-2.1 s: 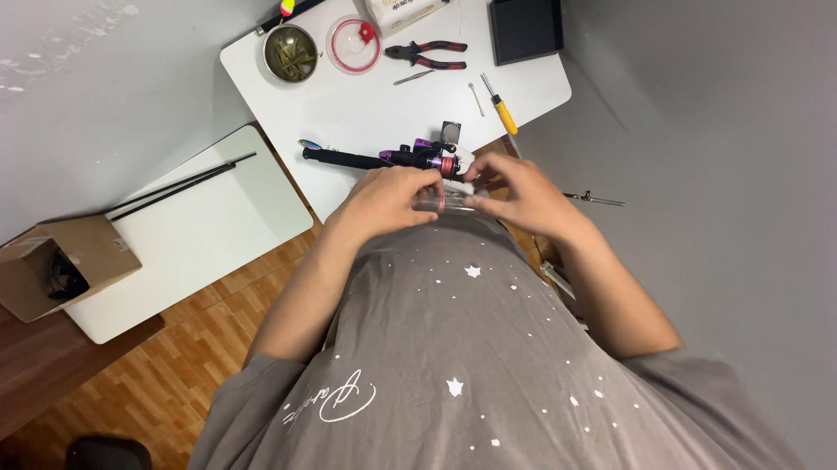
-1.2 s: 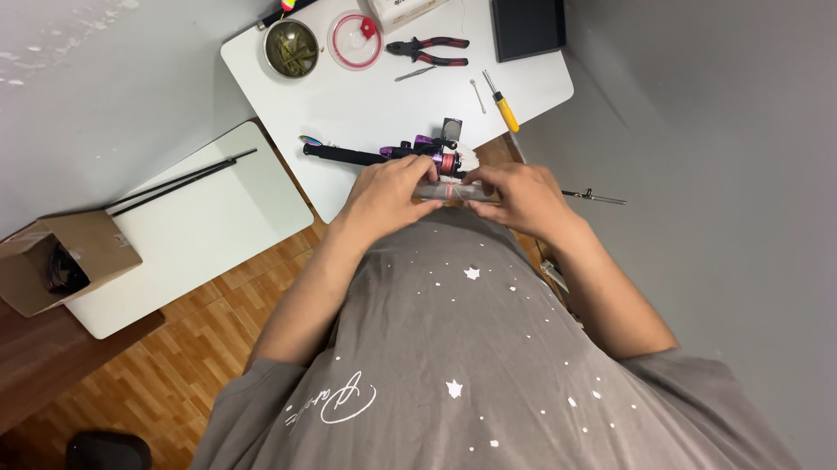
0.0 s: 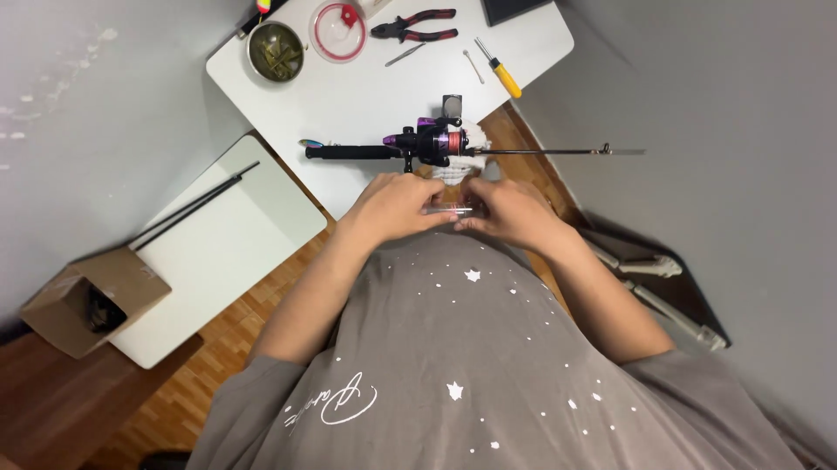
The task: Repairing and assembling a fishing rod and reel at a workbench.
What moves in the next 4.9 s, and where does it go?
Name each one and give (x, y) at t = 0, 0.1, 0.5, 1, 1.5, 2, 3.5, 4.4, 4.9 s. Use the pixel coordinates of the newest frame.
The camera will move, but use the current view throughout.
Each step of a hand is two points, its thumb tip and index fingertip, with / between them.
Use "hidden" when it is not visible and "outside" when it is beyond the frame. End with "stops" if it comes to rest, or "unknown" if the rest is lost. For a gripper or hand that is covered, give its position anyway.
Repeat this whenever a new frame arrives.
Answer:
clear plastic tube wound with pink fishing line: (451, 209) (451, 208) (461, 210) (469, 211) (466, 203) (474, 202) (471, 195) (466, 188) (464, 184)
left hand: (454, 220)/(431, 202) (452, 217)/(434, 200) (463, 215)/(437, 199) (471, 220)/(458, 206) (468, 215)/(451, 208) (460, 216)/(454, 196) (457, 209)/(447, 192) (454, 202)/(443, 180) (447, 198)/(441, 179)
right hand: (455, 231)/(467, 200) (455, 229)/(467, 202) (456, 226)/(473, 207) (471, 224)/(484, 201) (488, 221)/(485, 192) (492, 213)/(493, 189) (483, 211)/(479, 185) (478, 203)/(484, 176) (481, 197)/(481, 174)

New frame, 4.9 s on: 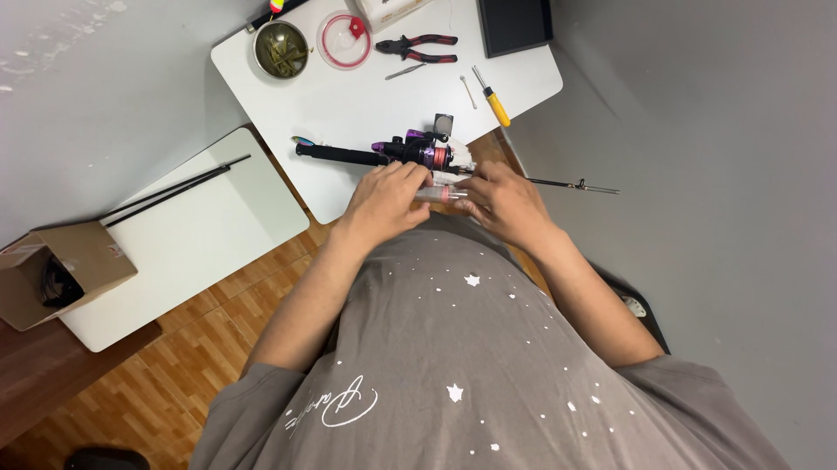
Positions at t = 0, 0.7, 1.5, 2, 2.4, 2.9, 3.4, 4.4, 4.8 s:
left hand: (426, 205)/(422, 186) (434, 223)/(432, 185) (431, 215)/(424, 191) (425, 207)/(420, 185) (426, 208)/(418, 189) (428, 212)/(420, 190) (422, 212)/(420, 187) (432, 212)/(424, 187) (433, 207)/(420, 194)

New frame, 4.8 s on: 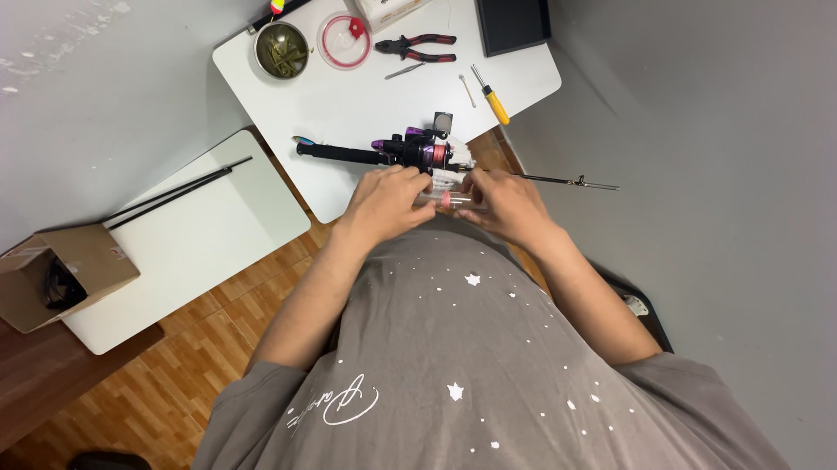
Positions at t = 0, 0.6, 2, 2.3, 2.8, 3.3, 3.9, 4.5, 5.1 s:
right hand: (457, 219)/(471, 191) (458, 200)/(467, 188) (456, 213)/(468, 190) (460, 214)/(464, 196) (458, 223)/(474, 191) (458, 215)/(470, 196) (457, 213)/(467, 197) (451, 215)/(453, 187) (466, 211)/(466, 190)

